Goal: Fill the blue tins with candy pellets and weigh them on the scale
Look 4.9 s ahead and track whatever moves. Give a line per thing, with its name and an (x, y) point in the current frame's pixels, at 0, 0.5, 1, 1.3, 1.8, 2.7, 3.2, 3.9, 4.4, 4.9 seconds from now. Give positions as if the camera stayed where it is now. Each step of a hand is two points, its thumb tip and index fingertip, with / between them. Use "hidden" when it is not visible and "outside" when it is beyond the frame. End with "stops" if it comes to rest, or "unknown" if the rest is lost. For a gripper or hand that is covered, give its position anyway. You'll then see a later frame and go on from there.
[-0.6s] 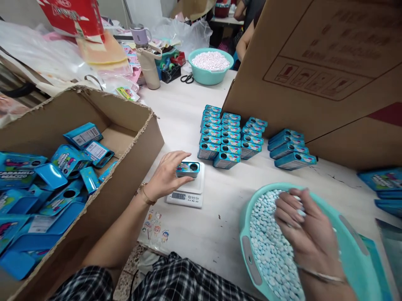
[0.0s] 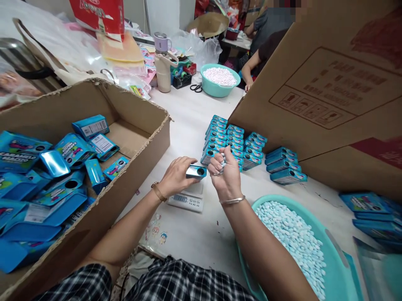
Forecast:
blue candy tin: (195, 172) (289, 220) (350, 266) (370, 289) (346, 274) (191, 175) stops
handful of candy pellets: (222, 161) hidden hidden hidden hidden (310, 265) (309, 254) (307, 235) (211, 165) hidden
left hand: (198, 179)/(198, 165) (277, 221)/(297, 210) (367, 293)/(372, 290) (355, 281)/(373, 285) (335, 266)/(349, 268) (191, 180)/(187, 165) (165, 173)/(161, 156) (197, 183)/(197, 159) (201, 180)/(200, 168) (196, 184)/(195, 164)
right hand: (233, 140)/(224, 151) (329, 242)/(311, 236) (338, 256)/(328, 255) (330, 250)/(322, 247) (304, 234)/(306, 240) (312, 261)/(316, 251) unknown

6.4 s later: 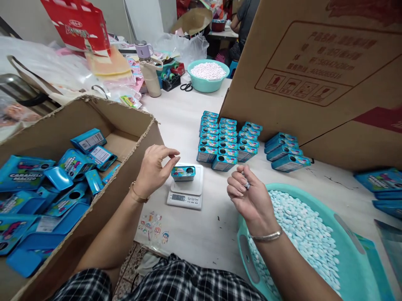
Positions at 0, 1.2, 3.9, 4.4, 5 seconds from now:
blue candy tin: (183, 173) (256, 163) hidden hidden (288, 167)
blue candy tin: hidden hidden (112, 179) (26, 184) (270, 234)
blue candy tin: hidden hidden (104, 192) (31, 207) (240, 224)
left hand: (179, 158)/(181, 156) (259, 153)/(253, 149) (111, 150)/(117, 152) (49, 212)/(25, 175) (247, 202)/(272, 216)
right hand: (244, 165)/(242, 169) outside unknown

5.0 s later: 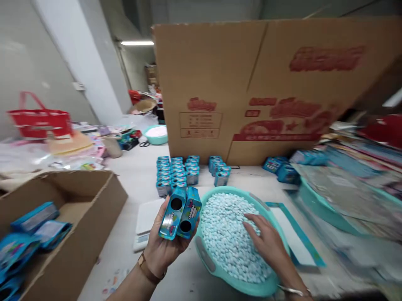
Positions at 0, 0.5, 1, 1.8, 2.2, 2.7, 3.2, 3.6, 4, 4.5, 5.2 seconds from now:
blue candy tin: (190, 213) (220, 224) (214, 227) (193, 204) (196, 207) (228, 212) (231, 214) (227, 208) (227, 209) (228, 210) (225, 213)
blue candy tin: (172, 215) (198, 222) (198, 220) (179, 212) (197, 223) (228, 223) (230, 223) (225, 218) (225, 218) (226, 220) (221, 220)
left hand: (172, 199)/(190, 202) (199, 208)/(205, 208) (202, 206)/(207, 206) (190, 209)/(184, 200) (204, 228)/(192, 200) (222, 225)/(228, 210) (230, 229)/(228, 206) (227, 224)/(225, 201) (227, 223)/(225, 200) (227, 225)/(227, 203) (223, 227)/(222, 205)
right hand: (247, 221)/(245, 217) (231, 236)/(225, 209) (220, 259)/(236, 223) (221, 239)/(214, 225) (219, 232)/(214, 229) (249, 209)/(247, 204) (242, 197)/(240, 200) (244, 191)/(238, 195) (241, 191)/(237, 195) (239, 191)/(235, 197) (236, 193)/(232, 198)

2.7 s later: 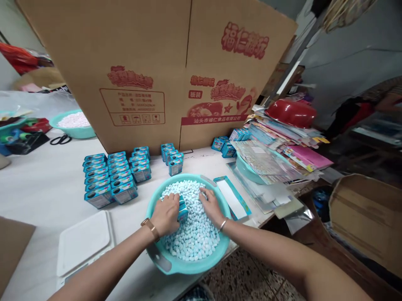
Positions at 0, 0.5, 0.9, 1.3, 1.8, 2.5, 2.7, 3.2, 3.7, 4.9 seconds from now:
blue candy tin: (181, 214) (182, 215) (176, 212) (176, 213) (178, 214) (172, 216) (177, 215) (178, 210) (175, 214) (179, 207)
handful of candy pellets: hidden (190, 200) (188, 199) (188, 201) (186, 202) (184, 206) (184, 203) (185, 196) (185, 201) (189, 197)
left hand: (175, 220)/(180, 201) (182, 220)/(179, 198) (179, 217)/(175, 195) (179, 216)/(175, 194) (179, 219)/(177, 197) (175, 223)/(172, 200) (173, 221)/(172, 204) (180, 212)/(174, 191) (176, 217)/(174, 194) (179, 217)/(176, 195)
right hand: (200, 193)/(198, 188) (191, 186)/(189, 189) (191, 181)/(186, 186) (188, 182)/(185, 187) (186, 182)/(184, 188) (184, 184)/(181, 190) (185, 181)/(185, 182) (184, 183)/(181, 185) (187, 184)/(183, 189) (189, 181)/(181, 187)

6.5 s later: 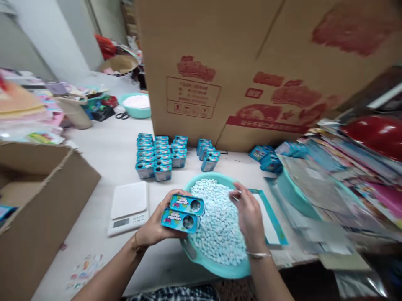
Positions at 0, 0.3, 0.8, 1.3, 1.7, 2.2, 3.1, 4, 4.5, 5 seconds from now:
blue candy tin: (187, 205) (120, 197) (122, 196) (122, 196) (122, 196) (130, 193) (220, 202) (125, 191) (129, 195) (129, 195)
blue candy tin: (180, 222) (114, 212) (100, 217) (137, 263) (143, 254) stops
left hand: (188, 235)/(186, 195) (122, 218)/(116, 191) (104, 223)/(103, 199) (139, 269)/(143, 245) (115, 259)/(120, 234) (130, 197)/(126, 189) (221, 204)/(234, 192) (123, 194)/(120, 186) (76, 204)/(76, 190) (99, 201)/(98, 187)
right hand: (240, 190)/(233, 185) (214, 213)/(215, 198) (214, 206)/(215, 204) (226, 203)/(227, 204) (226, 204)/(227, 204) (220, 203)/(221, 197) (230, 196)/(230, 195) (237, 204)/(238, 204) (230, 199)/(229, 202) (225, 196)/(226, 203)

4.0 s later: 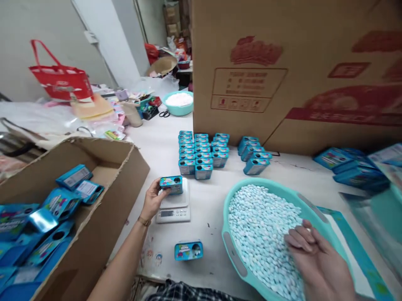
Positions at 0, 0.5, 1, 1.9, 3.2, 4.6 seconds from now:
blue candy tin: (171, 185) (174, 188) (174, 188) (174, 188) (196, 171) (262, 169)
left hand: (171, 188)/(167, 179) (138, 192)/(137, 179) (153, 192)/(151, 178) (161, 197)/(156, 183) (195, 176)/(196, 167) (253, 149)/(244, 147)
right hand: (307, 226)/(308, 225) (296, 216)/(293, 220) (288, 211)/(288, 220) (170, 178)/(174, 182) (243, 187)/(243, 202) (342, 236)/(324, 245)

